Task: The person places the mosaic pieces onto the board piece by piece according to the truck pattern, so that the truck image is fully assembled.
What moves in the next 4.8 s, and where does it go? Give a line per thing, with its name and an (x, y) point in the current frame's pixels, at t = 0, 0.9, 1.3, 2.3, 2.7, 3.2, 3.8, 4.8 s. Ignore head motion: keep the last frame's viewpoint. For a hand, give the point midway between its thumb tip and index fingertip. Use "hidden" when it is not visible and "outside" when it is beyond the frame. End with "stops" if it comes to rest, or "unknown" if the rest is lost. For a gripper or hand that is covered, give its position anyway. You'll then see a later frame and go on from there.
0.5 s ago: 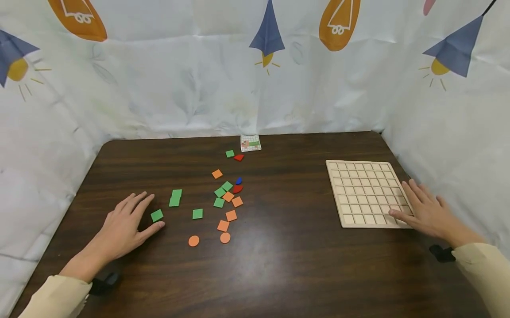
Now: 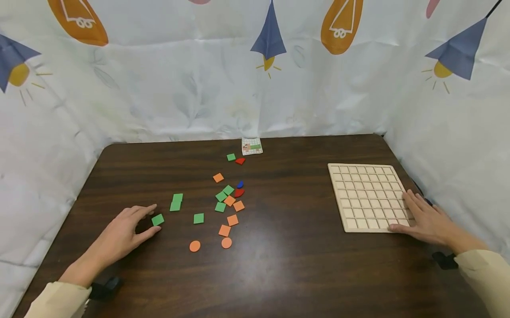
wooden grid board: (372, 197) (372, 197) (370, 196) (359, 192) (351, 194) (350, 194) (349, 194) (324, 193)
green square tile: (158, 219) (159, 220) (158, 219) (161, 215) (161, 214) (160, 212) (168, 208) (203, 190)
left hand: (147, 220) (153, 222) (152, 222) (153, 219) (153, 217) (152, 216) (161, 212) (196, 192)
right hand: (393, 209) (394, 209) (392, 208) (379, 206) (371, 207) (372, 207) (372, 207) (345, 204)

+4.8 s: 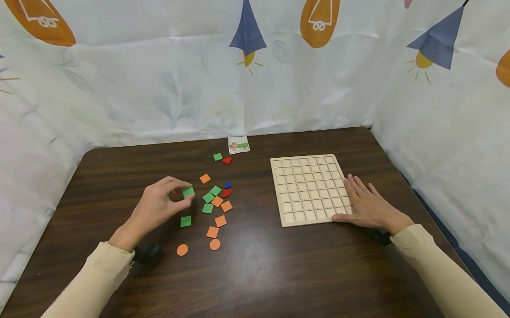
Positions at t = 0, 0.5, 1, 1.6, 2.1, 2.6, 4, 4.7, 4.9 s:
wooden grid board: (311, 189) (298, 192) (286, 195) (277, 197) stops
green square tile: (188, 193) (199, 190) (209, 187) (224, 182) (230, 183) (237, 183) (272, 187) (286, 187) (287, 187)
left hand: (180, 195) (191, 193) (201, 190) (218, 185) (225, 186) (230, 185) (267, 190) (282, 189) (283, 188)

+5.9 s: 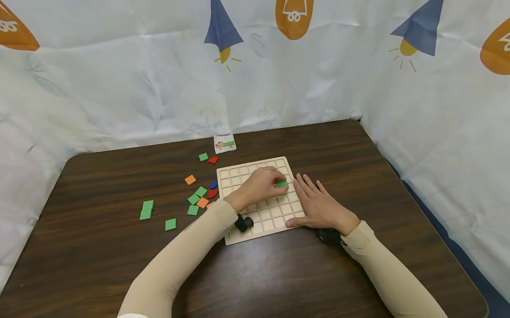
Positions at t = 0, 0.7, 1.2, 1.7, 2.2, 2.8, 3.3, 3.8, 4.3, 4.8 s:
left hand: (280, 186) (285, 186) (286, 187) (281, 185) (261, 181) (229, 178) (191, 185) (164, 201) (161, 218) (161, 224)

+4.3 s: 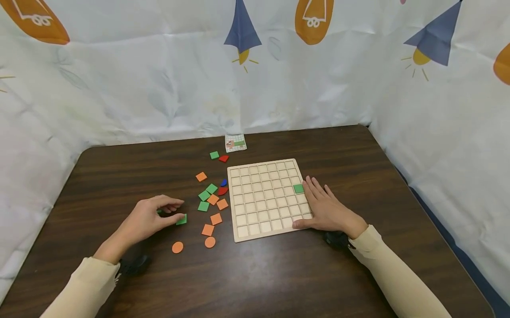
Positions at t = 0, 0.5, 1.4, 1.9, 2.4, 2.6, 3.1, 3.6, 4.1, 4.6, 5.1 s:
green square tile: (182, 220) (182, 218) (182, 217) (181, 217) (183, 214) (183, 212) (188, 209) (197, 206) (206, 203) (216, 201) (233, 196)
left hand: (174, 213) (173, 219) (173, 221) (173, 221) (175, 219) (175, 217) (180, 212) (189, 209) (197, 206) (209, 204) (225, 200)

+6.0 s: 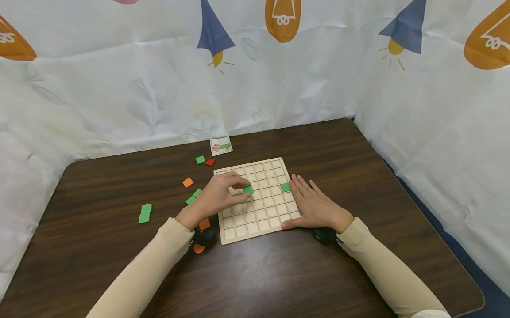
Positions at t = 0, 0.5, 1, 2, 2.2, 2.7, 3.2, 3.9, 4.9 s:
green square tile: (248, 190) (261, 190) (274, 193) (284, 195) (286, 195) stops
left hand: (242, 193) (257, 193) (269, 195) (281, 197) (282, 196) (284, 196) (285, 197) (285, 197) (257, 188)

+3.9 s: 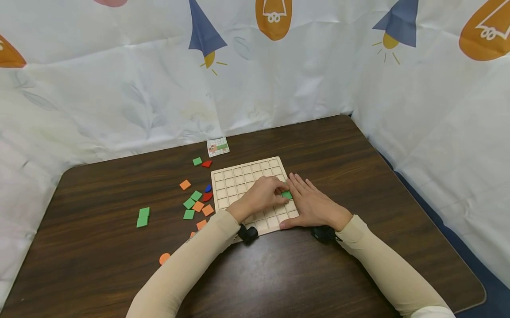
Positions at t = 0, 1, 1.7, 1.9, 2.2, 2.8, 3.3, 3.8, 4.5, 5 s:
left hand: (282, 197) (254, 189) (212, 187) (203, 189) (192, 195) (178, 202) stops

